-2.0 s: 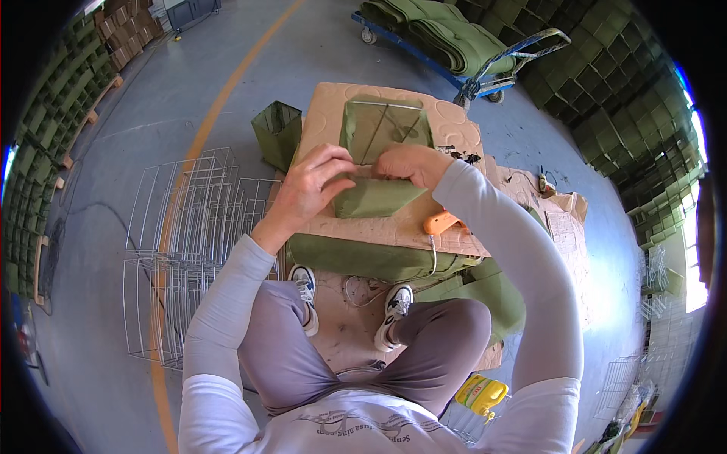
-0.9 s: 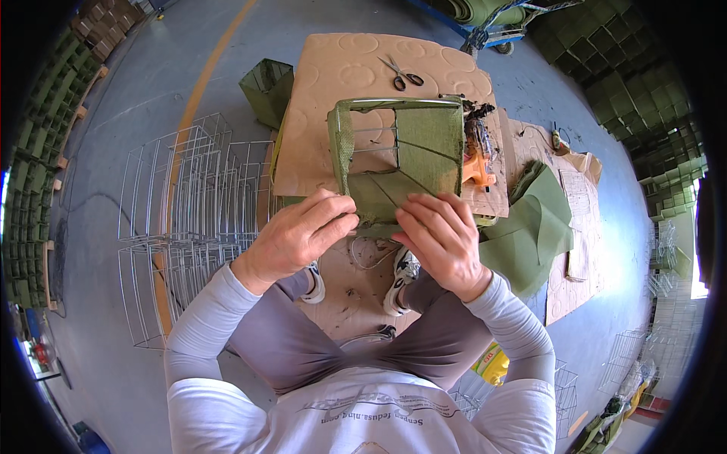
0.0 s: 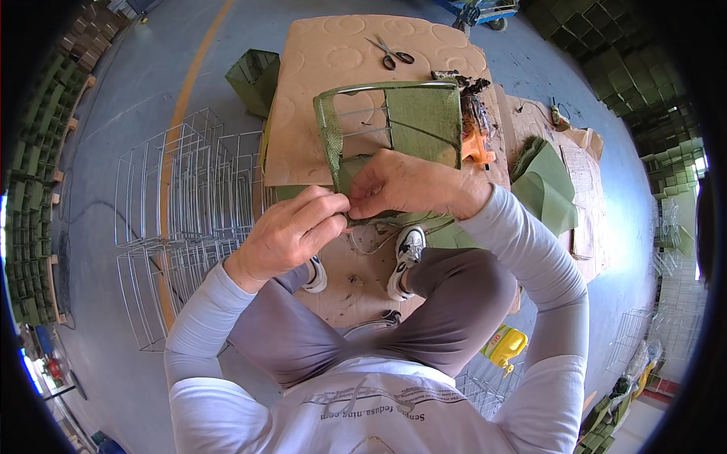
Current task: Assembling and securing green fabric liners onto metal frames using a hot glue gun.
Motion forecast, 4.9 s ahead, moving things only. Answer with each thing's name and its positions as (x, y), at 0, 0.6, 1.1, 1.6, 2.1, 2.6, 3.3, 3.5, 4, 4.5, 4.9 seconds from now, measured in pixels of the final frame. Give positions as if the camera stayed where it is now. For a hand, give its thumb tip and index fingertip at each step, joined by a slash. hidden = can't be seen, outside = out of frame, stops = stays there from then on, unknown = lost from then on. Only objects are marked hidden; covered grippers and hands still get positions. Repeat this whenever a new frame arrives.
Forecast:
green fabric-covered wire frame basket: (392, 142) (380, 151) (360, 88) stops
left hand: (341, 232)/(338, 221) (335, 228)/(334, 217) (292, 84)/(295, 71) (256, 75)/(254, 59) (265, 118)/(264, 104) (412, 188)/(420, 174) (397, 195)/(400, 188) (398, 199)/(403, 188) (489, 318)/(498, 311) (525, 302)/(529, 297) (525, 321)/(536, 301)
right hand: (352, 217)/(352, 211) (474, 204)/(469, 193) (488, 328)/(493, 323) (482, 356)/(491, 359) (434, 334)/(440, 331) (507, 353)/(515, 346) (497, 361)/(485, 366) (495, 364)/(487, 371) (524, 322)/(523, 314) (555, 316)/(528, 284) (550, 302)/(542, 273)

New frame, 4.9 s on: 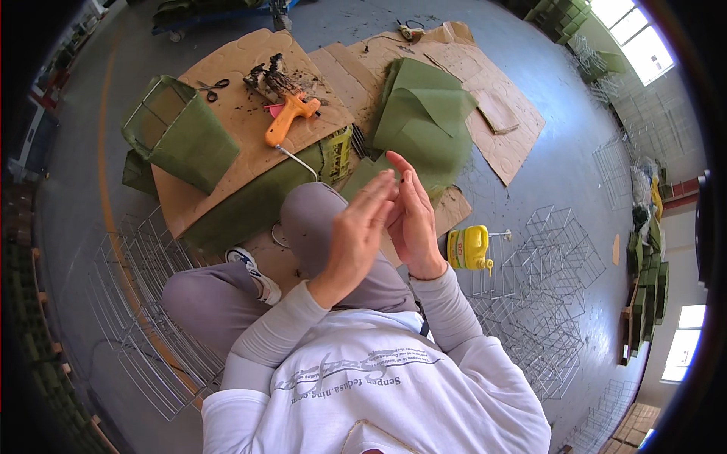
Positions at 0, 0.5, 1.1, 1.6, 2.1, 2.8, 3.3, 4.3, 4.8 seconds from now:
left hand: (387, 203)/(389, 179) (273, 197)/(247, 145) (205, 211)/(183, 189) (213, 207)/(195, 188) (200, 207)/(191, 198) (196, 211)/(192, 198) (199, 212)/(195, 199) (206, 212)/(195, 196) (215, 218)/(206, 196)
right hand: (409, 170)/(389, 154) (264, 122)/(228, 129) (196, 190)/(197, 194) (207, 185)/(203, 199) (214, 195)/(201, 201) (217, 192)/(201, 202) (217, 195)/(202, 205) (216, 182)/(209, 188) (214, 202)/(202, 202)

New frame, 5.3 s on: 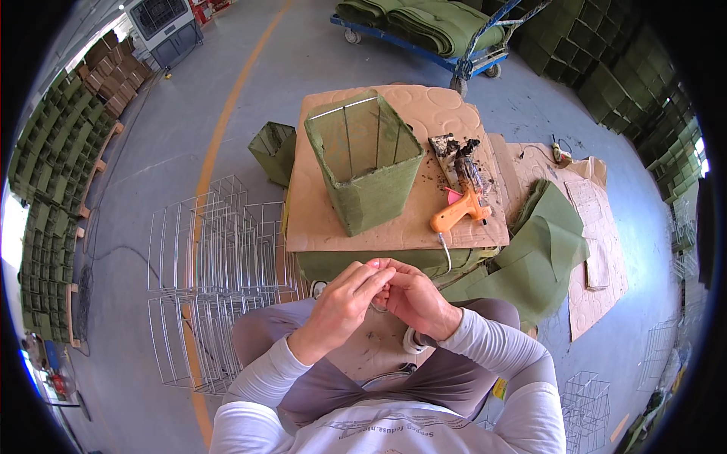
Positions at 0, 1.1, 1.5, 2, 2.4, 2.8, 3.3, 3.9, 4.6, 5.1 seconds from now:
left hand: (368, 297)/(389, 269) (375, 271)/(376, 255) (379, 272)/(376, 255) (381, 268)/(383, 252) (394, 273)/(394, 257) (398, 274)/(395, 253) (393, 269)/(390, 256) (387, 263)/(385, 253) (356, 274)/(359, 230) (362, 266)/(365, 242)
right hand: (381, 272)/(368, 267) (388, 265)/(378, 258) (391, 267)/(380, 259) (402, 267)/(392, 255) (397, 280)/(399, 261) (405, 259)/(397, 248) (403, 262)/(397, 248) (398, 264)/(391, 248) (392, 274)/(385, 236) (395, 266)/(385, 246)

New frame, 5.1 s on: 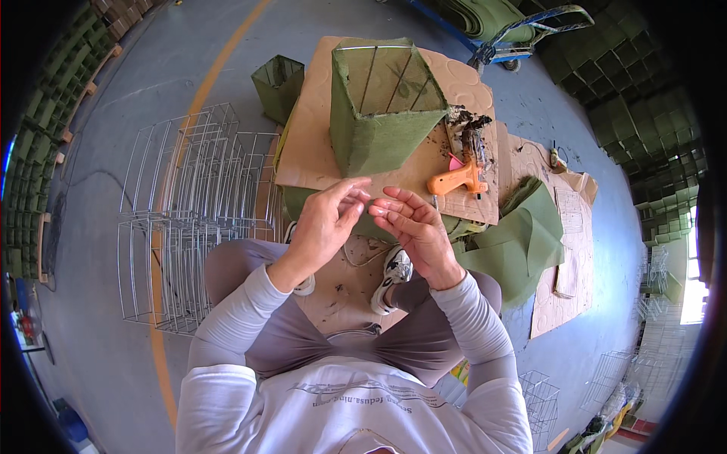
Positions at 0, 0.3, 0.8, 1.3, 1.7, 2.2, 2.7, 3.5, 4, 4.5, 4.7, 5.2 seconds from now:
left hand: (359, 205)/(366, 181) (371, 217)/(378, 195) (366, 213)/(373, 184) (366, 216)/(379, 196) (349, 198)/(362, 178) (365, 221)/(376, 192) (346, 215)/(357, 193) (326, 197)/(339, 177) (338, 206)/(348, 179) (333, 198)/(340, 167) (342, 209)/(348, 171) (345, 220)/(357, 164)
right hand: (392, 211)/(383, 190) (390, 209)/(385, 189) (394, 206)/(385, 190) (392, 208)/(384, 195) (389, 210)/(379, 199) (390, 205)/(377, 198) (361, 211)/(354, 202) (367, 192)/(365, 181) (355, 205)/(352, 196) (371, 188)/(369, 181) (373, 179)/(373, 170) (338, 198)/(345, 169)

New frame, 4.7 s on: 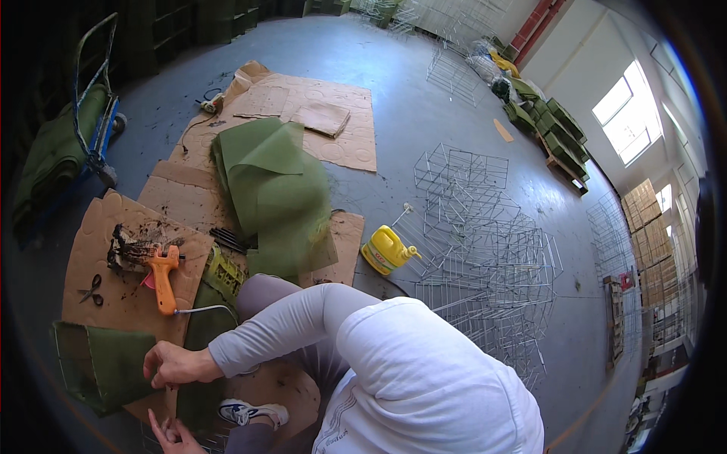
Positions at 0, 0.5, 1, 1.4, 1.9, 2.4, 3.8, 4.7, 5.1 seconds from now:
left hand: (179, 420)/(150, 410) (190, 415)/(144, 399) (185, 413)/(154, 397) (187, 420)/(157, 402) (199, 413)/(160, 395) (204, 425)/(172, 406) (227, 369)/(208, 346) (258, 341)/(244, 312) (253, 334)/(224, 305)
right hand: (156, 387)/(151, 379) (178, 408)/(157, 390) (182, 420)/(165, 410) (159, 379)/(135, 358) (192, 366)/(172, 350) (336, 183)/(343, 164) (359, 243)/(355, 235) (359, 261)/(353, 253) (313, 285)/(295, 268)

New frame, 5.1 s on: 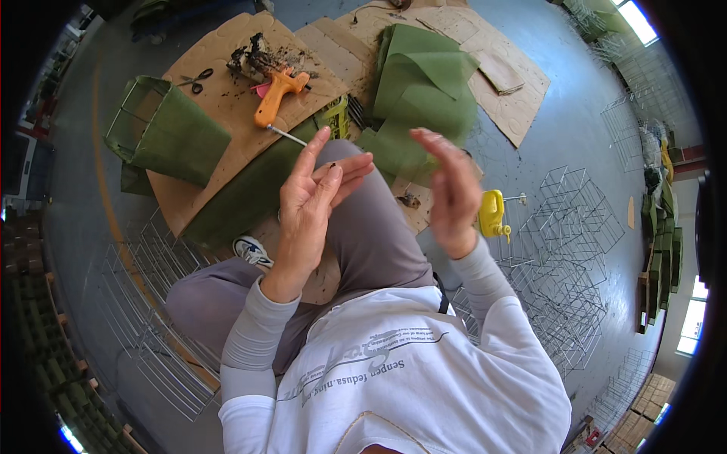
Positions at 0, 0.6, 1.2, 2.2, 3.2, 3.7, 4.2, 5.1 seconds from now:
left hand: (340, 166)/(330, 128) (399, 176)/(356, 99) (410, 195)/(416, 127) (307, 205)/(316, 163) (310, 205)/(315, 159) (304, 205)/(304, 156) (284, 197)/(286, 149) (299, 214)/(310, 164)
right hand: (427, 167)/(422, 140) (425, 180)/(426, 158) (423, 192)/(419, 181) (437, 193)/(440, 186) (435, 198)/(438, 190) stops

